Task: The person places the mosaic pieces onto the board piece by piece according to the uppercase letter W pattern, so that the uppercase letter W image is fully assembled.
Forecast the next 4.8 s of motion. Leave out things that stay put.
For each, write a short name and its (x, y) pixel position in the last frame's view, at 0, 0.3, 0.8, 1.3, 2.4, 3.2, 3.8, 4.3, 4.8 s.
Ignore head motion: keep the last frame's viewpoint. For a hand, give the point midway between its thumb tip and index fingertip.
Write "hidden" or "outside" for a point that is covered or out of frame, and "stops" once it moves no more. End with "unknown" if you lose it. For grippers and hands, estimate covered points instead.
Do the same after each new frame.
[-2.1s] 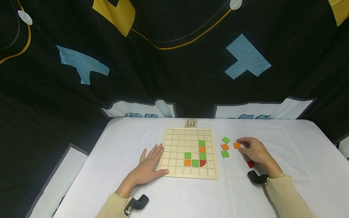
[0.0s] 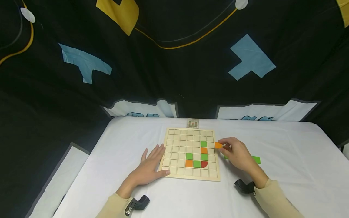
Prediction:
orange square tile: (219, 145) (211, 145) (203, 145) (196, 147) (190, 149) stops
right hand: (215, 146) (207, 145) (198, 146) (192, 147) (186, 149) (186, 148) (194, 144) (209, 143) (225, 147)

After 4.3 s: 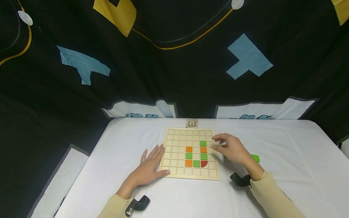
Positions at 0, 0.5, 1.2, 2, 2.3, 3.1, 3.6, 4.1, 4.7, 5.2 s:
green square tile: (256, 158) (256, 158) (256, 158) (255, 158) (255, 158) (256, 157) (255, 153) (242, 152) (223, 155) (210, 157)
right hand: (208, 143) (225, 146) (244, 149) (251, 156) (251, 158) (251, 158) (251, 154) (239, 153) (219, 155) (206, 157)

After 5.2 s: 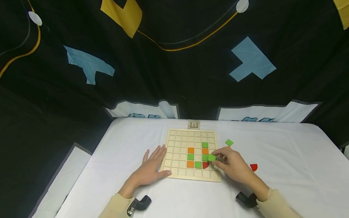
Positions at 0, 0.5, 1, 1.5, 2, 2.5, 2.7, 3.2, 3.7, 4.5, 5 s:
green square tile: (212, 158) (202, 159) (194, 160) (186, 161) (183, 162) stops
right hand: (208, 159) (198, 159) (190, 161) (183, 162) (179, 162) (179, 162) (179, 163) (179, 163) (183, 160) (209, 156) (225, 160)

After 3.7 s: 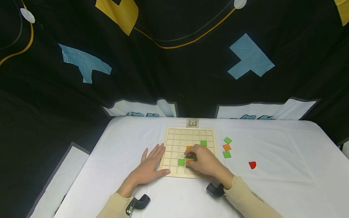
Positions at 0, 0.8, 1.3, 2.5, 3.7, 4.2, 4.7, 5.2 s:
right hand: (181, 159) (208, 155) (223, 158) (246, 165) (246, 166) (241, 167) stops

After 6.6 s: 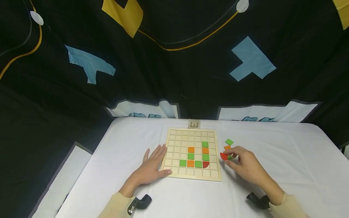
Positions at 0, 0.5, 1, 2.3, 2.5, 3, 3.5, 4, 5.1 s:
red quarter-circle tile: (224, 156) (211, 158) (201, 157) (180, 161) (178, 161) stops
right hand: (220, 158) (207, 159) (197, 159) (177, 161) (174, 161) (172, 162) (172, 162) (172, 161) (176, 158)

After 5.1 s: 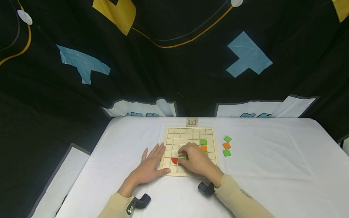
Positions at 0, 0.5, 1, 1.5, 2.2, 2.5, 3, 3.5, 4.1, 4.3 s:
green square tile: (227, 153) (227, 153) (227, 153) (227, 153) (227, 152) (227, 153) (226, 154) (226, 154) (222, 150) (220, 150)
right hand: (175, 157) (188, 151) (205, 147) (215, 149) (219, 151) (220, 153) (221, 154) (221, 154) (218, 151) (215, 150)

